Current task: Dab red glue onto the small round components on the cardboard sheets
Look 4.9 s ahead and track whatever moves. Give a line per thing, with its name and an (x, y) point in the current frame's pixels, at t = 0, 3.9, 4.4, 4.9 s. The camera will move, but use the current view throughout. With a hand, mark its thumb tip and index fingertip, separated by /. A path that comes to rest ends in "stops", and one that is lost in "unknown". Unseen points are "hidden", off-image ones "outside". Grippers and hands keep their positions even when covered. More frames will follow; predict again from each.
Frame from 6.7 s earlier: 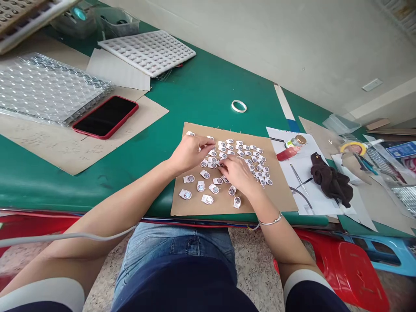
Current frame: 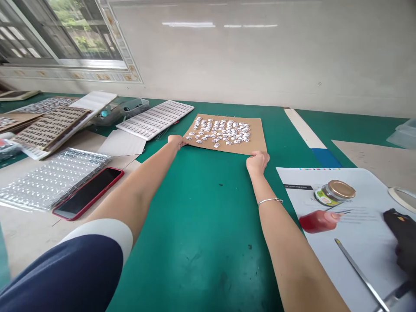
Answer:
cardboard sheet with loosely clustered components: (225, 133) (211, 144) stops
left hand: (188, 130)/(186, 132) (31, 206)/(33, 196) (43, 199)/(44, 189) outside

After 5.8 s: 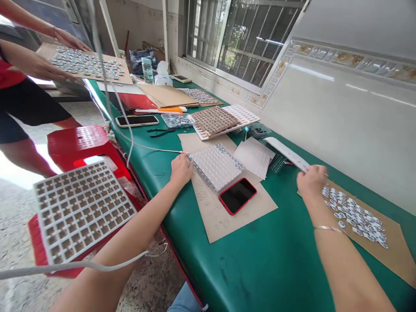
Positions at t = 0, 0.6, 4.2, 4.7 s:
white plastic grid tray: (289, 154) (212, 168) (271, 206) (271, 206)
left hand: (191, 162)/(189, 155) (159, 151)/(155, 149) (303, 273)/(288, 260) unknown
right hand: (301, 172)/(303, 168) (262, 186)/(255, 184) outside outside

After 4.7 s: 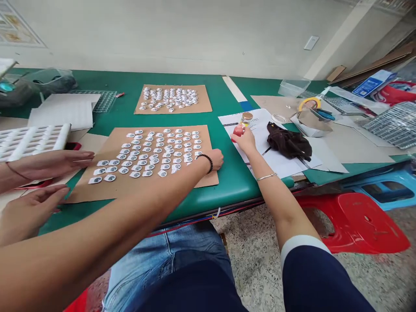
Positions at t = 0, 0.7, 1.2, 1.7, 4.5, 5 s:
cardboard sheet with rows of components: (151, 160) (167, 164) (167, 173) (165, 170) stops
red glue bottle: (239, 131) (219, 151) (229, 161) (283, 158) (216, 121) (217, 124)
thin metal tool: (256, 154) (256, 154) (256, 154) (256, 154) hidden (70, 168)
right hand: (233, 136)/(242, 129) (219, 146)/(220, 148) (231, 158)/(231, 159) (284, 159)/(284, 157) (216, 120)/(218, 124) (218, 125)/(219, 128)

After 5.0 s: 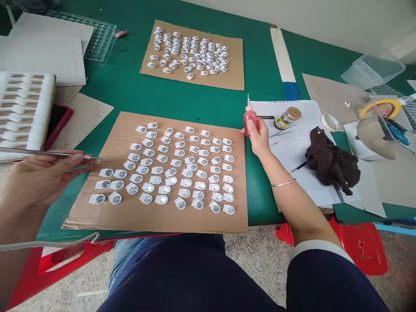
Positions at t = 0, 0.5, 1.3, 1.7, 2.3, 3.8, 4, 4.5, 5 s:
red glue bottle: (250, 120) (260, 111) (287, 113) (293, 116) (273, 121) (242, 134) stops
thin metal tool: (49, 154) (102, 126) (216, 137) (217, 143) (220, 156) (221, 168) stops
left hand: (88, 153)/(86, 158) (166, 138)/(162, 132) (227, 141)/(228, 142) (226, 146)/(227, 148) (223, 152)/(224, 156) (223, 158)/(222, 165) stops
right hand: (251, 120)/(249, 122) (267, 111)/(260, 109) (300, 107)/(284, 111) (315, 103)/(287, 112) (278, 110)/(265, 120) (229, 134)/(236, 138) (230, 134)/(236, 137) (230, 133)/(235, 138) (232, 132)/(237, 137)

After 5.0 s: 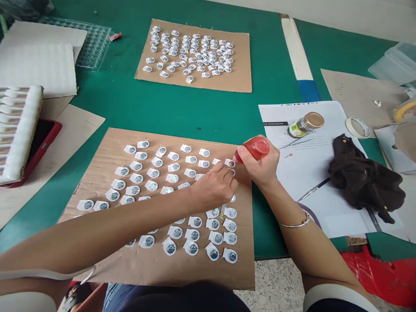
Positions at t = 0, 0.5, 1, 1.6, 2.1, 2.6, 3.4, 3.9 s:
red glue bottle: (253, 149) (255, 148) (255, 149) (278, 165) (271, 172) (266, 170) (264, 172) (263, 173)
thin metal tool: (226, 192) (225, 192) (222, 187) (222, 158) stops
left hand: (229, 178)/(226, 187) (226, 178)/(225, 185) (220, 176)/(223, 184) (227, 163)/(227, 168) (225, 162)/(227, 168) (228, 163)/(224, 168) (227, 163)/(225, 169) (228, 163)/(228, 168)
right hand: (238, 148)/(244, 153) (241, 147)/(248, 153) (239, 150)/(250, 153) (262, 160)/(272, 152) (257, 169)/(266, 163) (253, 168)/(262, 162) (251, 170)/(260, 163) (250, 171)/(259, 163)

